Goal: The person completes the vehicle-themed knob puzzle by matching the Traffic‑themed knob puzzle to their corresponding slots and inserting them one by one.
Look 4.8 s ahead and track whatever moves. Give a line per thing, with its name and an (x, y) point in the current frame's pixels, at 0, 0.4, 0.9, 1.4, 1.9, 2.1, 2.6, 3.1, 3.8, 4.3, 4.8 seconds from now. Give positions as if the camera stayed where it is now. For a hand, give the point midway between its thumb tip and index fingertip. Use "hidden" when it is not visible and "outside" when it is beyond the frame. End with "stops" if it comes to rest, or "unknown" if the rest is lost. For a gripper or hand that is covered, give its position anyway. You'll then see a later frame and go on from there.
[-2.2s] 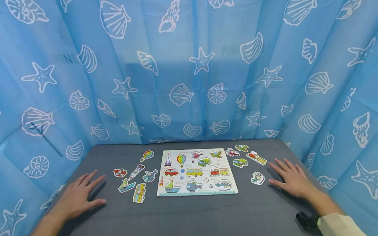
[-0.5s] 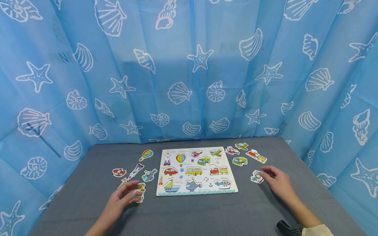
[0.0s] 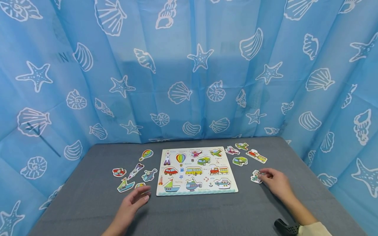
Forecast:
white ship puzzle piece: (257, 177) (256, 177) (256, 177) (256, 177) (254, 177) (252, 176) (248, 177) (243, 178) (236, 181) (231, 183) (226, 184)
left hand: (153, 191) (160, 189) (167, 188) stops
right hand: (263, 175) (261, 178) (261, 178) (261, 178) (260, 178) (258, 177) (253, 177) (247, 178) (241, 180) (236, 181) (232, 182)

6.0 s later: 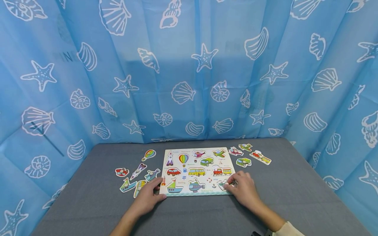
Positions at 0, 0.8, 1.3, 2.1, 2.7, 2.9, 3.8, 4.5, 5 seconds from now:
right hand: (230, 186) (229, 186) (228, 185) (232, 174) (237, 171) (238, 170) (242, 165) (245, 163) (247, 162)

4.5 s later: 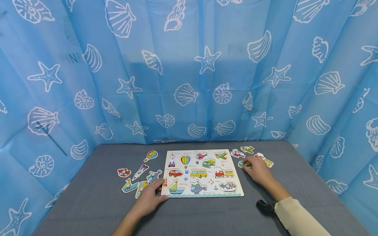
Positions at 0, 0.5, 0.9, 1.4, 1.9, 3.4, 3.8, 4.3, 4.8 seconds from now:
green van puzzle piece: (244, 165) (245, 164) (245, 164) (244, 164) (243, 163) (233, 161) (229, 160) (223, 160) (218, 160)
right hand: (247, 165) (249, 165) (249, 164) (248, 164) (247, 164) (237, 160) (232, 160) (226, 160) (221, 161)

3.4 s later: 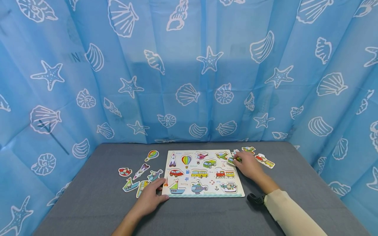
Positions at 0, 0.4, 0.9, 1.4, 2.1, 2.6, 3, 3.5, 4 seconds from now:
green van puzzle piece: (234, 161) (230, 161) (224, 160) (219, 161) (214, 162) (210, 164) stops
right hand: (238, 160) (233, 160) (227, 160) (222, 161) (217, 163) (213, 163) (211, 164) (211, 164) (217, 164)

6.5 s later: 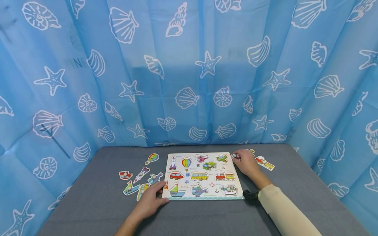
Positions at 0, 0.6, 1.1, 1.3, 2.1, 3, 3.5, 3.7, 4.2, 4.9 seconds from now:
pink helicopter puzzle piece: (236, 156) (237, 156) (236, 155) (237, 156) (236, 154) (227, 152) (219, 152) (217, 152) (211, 153) (204, 156)
right hand: (237, 157) (240, 156) (242, 156) (242, 156) (241, 154) (232, 153) (225, 153) (222, 153) (216, 154) (209, 156)

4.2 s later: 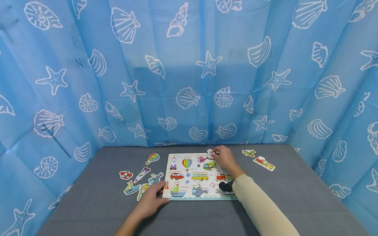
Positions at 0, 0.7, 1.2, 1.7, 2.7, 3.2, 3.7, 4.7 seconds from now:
pink helicopter puzzle piece: (211, 153) (204, 156) (201, 158) stops
right hand: (217, 154) (209, 156) (206, 157) (205, 157) (206, 156) (216, 155) (227, 154) (243, 153)

